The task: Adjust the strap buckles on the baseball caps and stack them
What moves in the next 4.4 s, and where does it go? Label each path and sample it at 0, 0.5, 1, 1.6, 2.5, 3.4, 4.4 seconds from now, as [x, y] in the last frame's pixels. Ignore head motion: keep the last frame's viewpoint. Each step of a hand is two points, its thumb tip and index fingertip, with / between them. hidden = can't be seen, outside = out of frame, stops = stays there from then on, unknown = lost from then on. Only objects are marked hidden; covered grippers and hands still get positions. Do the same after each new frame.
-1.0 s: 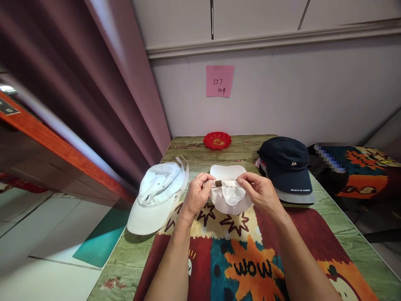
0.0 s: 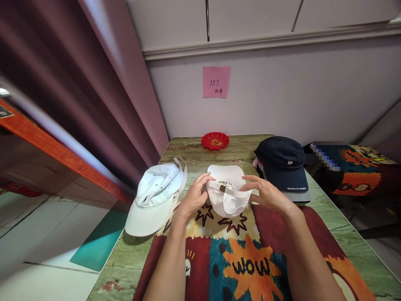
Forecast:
white CK logo cap: [227, 191] [229, 211] [225, 212] [231, 204] [233, 193] [215, 183] hidden
left hand: [208, 192]/[217, 181] [193, 176]/[216, 172] [198, 176]/[217, 170] [201, 176]/[222, 171] [207, 175]/[226, 172] [187, 174]/[208, 165] [214, 181]/[221, 180]
right hand: [246, 195]/[240, 191] [246, 172]/[239, 170] [252, 177]/[227, 176] [264, 169]/[230, 166] [266, 170]/[229, 167] [237, 171]/[221, 175] unknown

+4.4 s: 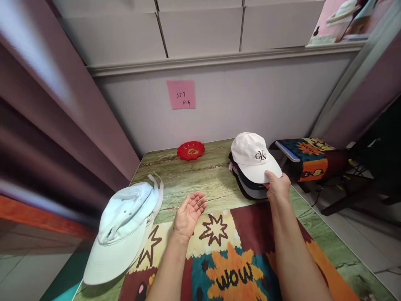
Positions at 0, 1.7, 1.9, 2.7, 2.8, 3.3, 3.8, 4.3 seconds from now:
white cap with blue polo logo: [124, 227] [124, 218] [115, 214] [210, 207] [208, 212] [203, 182] [197, 202] [200, 203]
left hand: [191, 195]/[198, 193] [117, 213]/[118, 215] [95, 212]/[95, 215] [178, 189]/[190, 188] [177, 190]/[198, 189] [185, 197]/[184, 188] [183, 201]/[189, 195] [183, 196]/[187, 193]

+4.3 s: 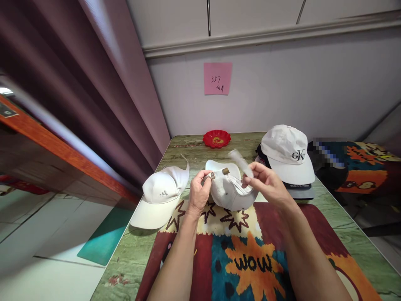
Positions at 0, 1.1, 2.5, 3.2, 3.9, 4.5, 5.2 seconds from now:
left hand: [211, 177]/[214, 175] [224, 184]/[226, 177] [230, 189]/[230, 184] [216, 178]/[217, 173] [219, 178]/[215, 175] stops
right hand: [243, 178]/[245, 178] [227, 177]/[226, 183] [229, 182]/[231, 183] [240, 172]/[240, 177] [230, 177]/[232, 184] [227, 178]/[228, 182] [227, 180]/[227, 183]

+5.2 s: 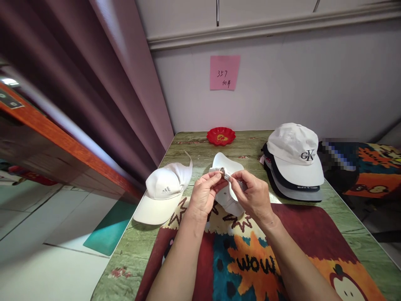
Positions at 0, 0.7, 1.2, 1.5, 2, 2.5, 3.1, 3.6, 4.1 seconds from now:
left hand: [224, 174]/[221, 173] [225, 175]/[223, 174] [228, 176]/[225, 175] [231, 178]/[228, 177] [227, 176]/[223, 176] [226, 176]/[221, 177] [230, 180]/[226, 177] [229, 178]/[226, 179] [220, 171]/[217, 176]
right hand: [232, 179]/[232, 182] [234, 179]/[233, 182] [234, 181]/[232, 184] [234, 181]/[233, 185] [236, 182]/[237, 187] [233, 182]/[235, 186] [234, 181]/[236, 188] [227, 184]/[227, 179] [227, 185]/[227, 177]

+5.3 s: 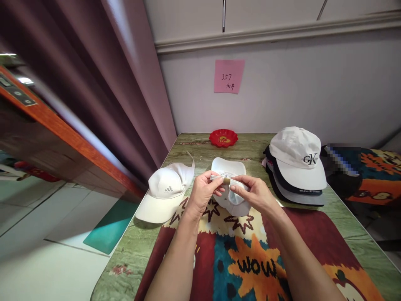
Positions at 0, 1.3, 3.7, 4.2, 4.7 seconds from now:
white cap with blue polo logo: [231, 188] [233, 187] [237, 189] [223, 185] [205, 173]
left hand: [226, 178]/[224, 180] [234, 187]/[232, 182] [197, 168]/[220, 165] [194, 169]/[210, 161] [162, 173]/[185, 154]
right hand: [230, 186]/[230, 185] [232, 185]/[231, 188] [257, 167]/[239, 166] [250, 165]/[234, 172] [241, 171]/[235, 167]

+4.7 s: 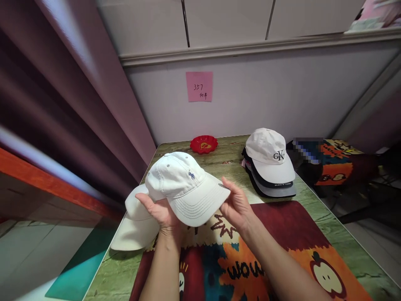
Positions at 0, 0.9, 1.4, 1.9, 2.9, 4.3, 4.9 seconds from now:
white cap with blue polo logo: [184, 186] [267, 139] [267, 150] [266, 152] [267, 151] [265, 157] [265, 157]
cream Adidas cap: [135, 221] [135, 221] [135, 221] [135, 221] [135, 221] [155, 199] [180, 201]
left hand: [137, 194]/[162, 169] [195, 183]/[202, 178] [193, 184]/[198, 179] [190, 183]/[193, 178] [185, 182]/[189, 179] [161, 196]/[132, 191] [166, 187]/[162, 188]
right hand: [219, 179]/[214, 174] [287, 154]/[286, 148] [289, 162]/[290, 160] [290, 165]/[296, 165] [263, 163]/[289, 156] [209, 182]/[209, 182] [198, 189]/[196, 192]

